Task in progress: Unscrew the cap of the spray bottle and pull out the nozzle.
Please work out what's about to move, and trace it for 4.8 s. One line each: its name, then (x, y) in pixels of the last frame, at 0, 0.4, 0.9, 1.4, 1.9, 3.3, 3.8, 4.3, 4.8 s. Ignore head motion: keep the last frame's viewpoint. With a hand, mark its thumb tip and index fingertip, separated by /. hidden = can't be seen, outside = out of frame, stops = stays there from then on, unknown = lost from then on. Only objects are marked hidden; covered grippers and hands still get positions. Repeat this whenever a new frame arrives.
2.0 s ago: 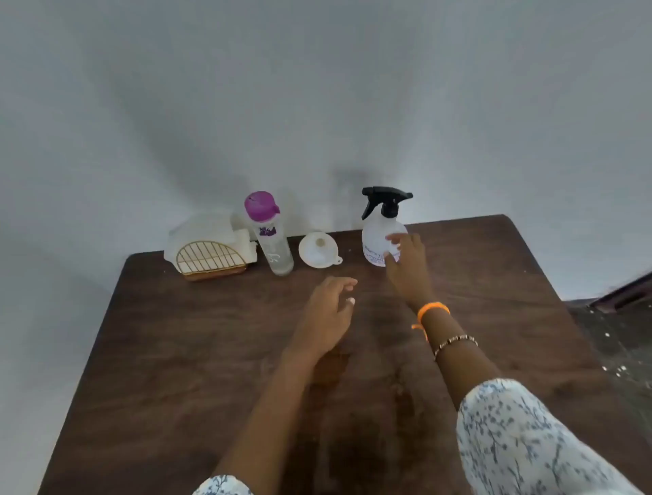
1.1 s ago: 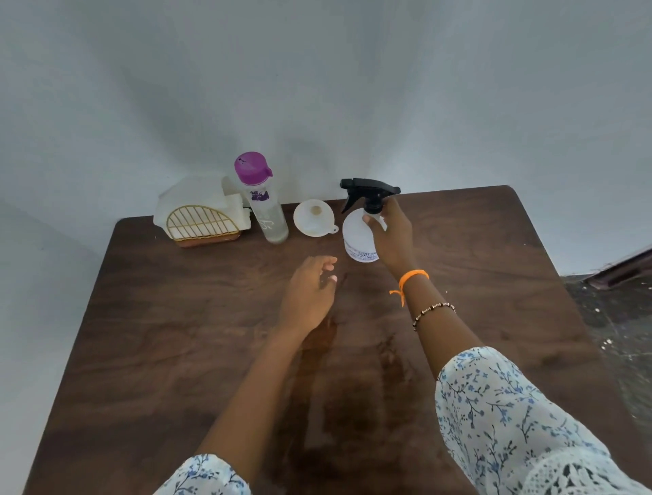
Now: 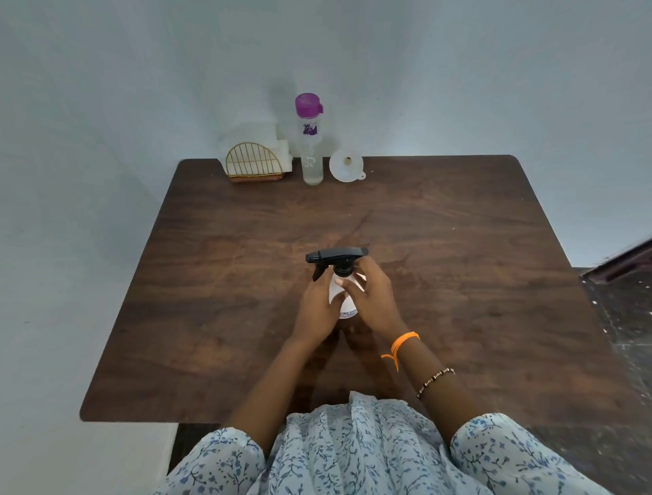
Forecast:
black spray nozzle with tube: (338, 257) (340, 259) (339, 261) (343, 265) (349, 265) (353, 258) (353, 257) (391, 214) (441, 172)
right hand: (341, 278)/(341, 264) (334, 273)/(351, 259) (339, 271)/(342, 256) (336, 279)/(349, 259) (358, 280)/(346, 251) (336, 279)/(350, 242) (341, 277)/(347, 256) (362, 232)/(368, 214) (407, 178)/(410, 166)

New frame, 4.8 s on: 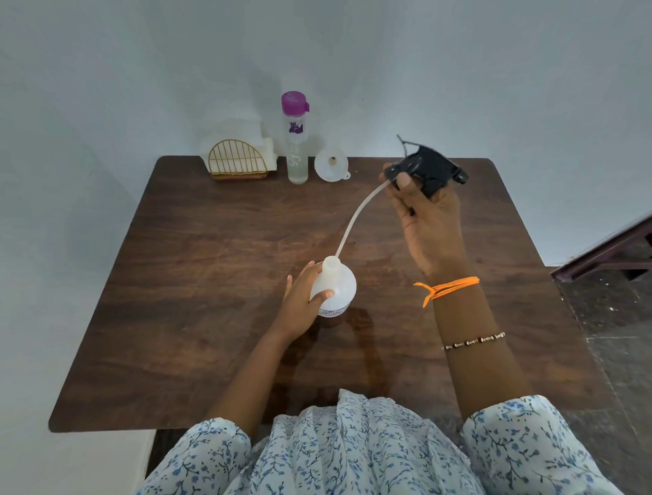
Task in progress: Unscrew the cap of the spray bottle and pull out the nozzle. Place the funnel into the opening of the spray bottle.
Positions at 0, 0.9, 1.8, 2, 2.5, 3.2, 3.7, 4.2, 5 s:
black spray nozzle with tube: (428, 168) (396, 258) (373, 266) (369, 267) (374, 271) stops
white plastic funnel: (331, 164) (331, 164) (331, 164) (331, 164) (331, 164) (331, 161) (343, 183) (349, 208) (344, 234)
left hand: (326, 286)/(319, 262) (327, 286)/(319, 261) (328, 289)/(322, 264) (326, 291)/(325, 262) (313, 229)/(320, 217) (324, 199)/(332, 192) (316, 200)/(324, 192) (314, 233)/(320, 224) (332, 275)/(331, 253)
right hand: (396, 174)/(399, 163) (376, 262)/(382, 262) (367, 270)/(388, 271) (372, 261)/(385, 262) (353, 218)/(350, 218) (343, 175)/(342, 164) (357, 189)/(355, 181) (371, 218)/(359, 203) (372, 233)/(358, 217)

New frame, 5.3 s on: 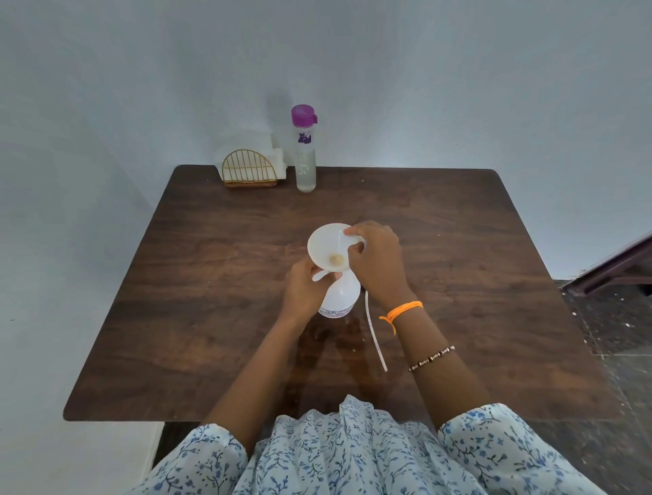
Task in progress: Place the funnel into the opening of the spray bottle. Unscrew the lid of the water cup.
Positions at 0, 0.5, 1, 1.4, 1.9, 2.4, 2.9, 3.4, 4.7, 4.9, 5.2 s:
tall clear water cup: (305, 158) (305, 158) (305, 158) (305, 158) (308, 162) (319, 120) (334, 49) (341, 56) (350, 21) (343, 16) (338, 19)
purple cup lid: (304, 115) (304, 115) (304, 115) (304, 115) (309, 130) (327, 53) outside outside outside outside outside
left hand: (341, 270)/(337, 257) (323, 270)/(325, 248) (301, 214)/(303, 202) (293, 181)/(293, 172) (290, 180)/(291, 168) (324, 173)/(306, 134) (349, 120)/(321, 88) (361, 132)/(325, 90) (372, 115)/(333, 66) (367, 108)/(327, 62) (361, 107)/(322, 64)
right hand: (362, 245)/(349, 231) (358, 229)/(359, 221) (358, 183)/(351, 185) (315, 167)/(322, 156) (299, 173)/(309, 159) (306, 127)/(320, 115) (317, 48)/(342, 27) outside outside outside outside

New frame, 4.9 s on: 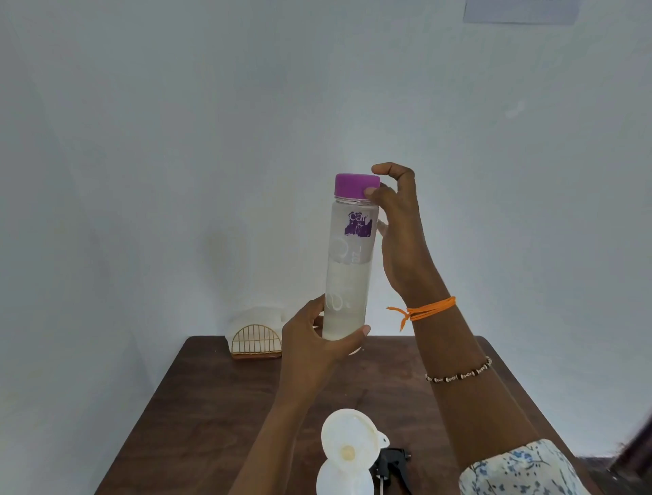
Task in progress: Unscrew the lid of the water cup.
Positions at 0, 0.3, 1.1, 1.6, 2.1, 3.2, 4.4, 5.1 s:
purple cup lid: (357, 186) (353, 186) (342, 182) (358, 179) (365, 180) (369, 186) stops
left hand: (370, 324)/(338, 293) (364, 322)/(334, 291) (361, 313)/(330, 285) (364, 310)/(334, 281) (371, 312)/(339, 282) (372, 316)/(340, 285) stops
right hand: (364, 187)/(375, 170) (340, 186)/(377, 161) (346, 169)/(368, 157) (331, 174)/(376, 149) (341, 177)/(384, 150) (363, 183)/(373, 158) (353, 183)/(372, 159) (365, 180)/(368, 159)

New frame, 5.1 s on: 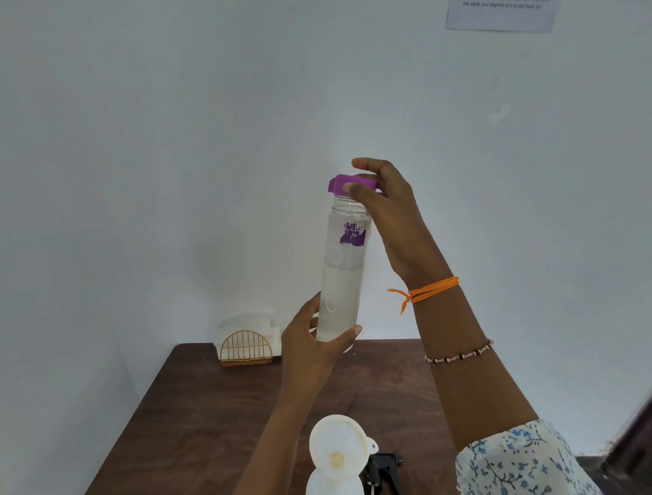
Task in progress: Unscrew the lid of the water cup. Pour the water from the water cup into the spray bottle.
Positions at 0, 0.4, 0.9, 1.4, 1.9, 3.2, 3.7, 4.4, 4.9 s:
tall clear water cup: (343, 270) (340, 271) (338, 293) (343, 313) (340, 320) (362, 329) (395, 384) (386, 410) (392, 423)
purple cup lid: (351, 185) (379, 196) (390, 294) (398, 443) outside outside stops
left hand: (359, 323)/(327, 291) (362, 327)/(327, 296) (363, 349)/(333, 316) (364, 372)/(335, 339) (361, 379)/(333, 348) (374, 391)/(350, 347) (363, 473)/(317, 394) (365, 474)/(320, 407) (364, 473)/(324, 411)
right hand: (349, 184)/(352, 163) (388, 185)/(374, 180) (392, 283)/(391, 279) (386, 439)/(399, 427) outside/(411, 494) (347, 315)/(367, 296) (371, 373)/(387, 349) (372, 430)/(379, 386) (364, 441)/(375, 392)

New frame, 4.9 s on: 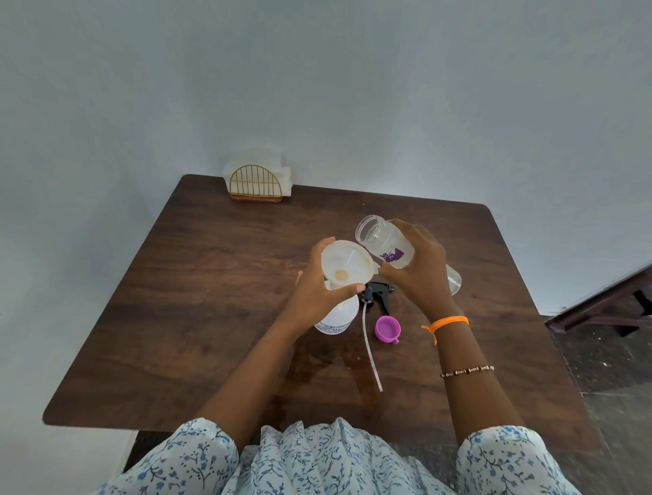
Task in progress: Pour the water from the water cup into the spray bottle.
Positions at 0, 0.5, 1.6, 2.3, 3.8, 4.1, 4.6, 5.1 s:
right hand: (370, 262)/(387, 224) (365, 267)/(378, 229) (372, 267)/(377, 230) stops

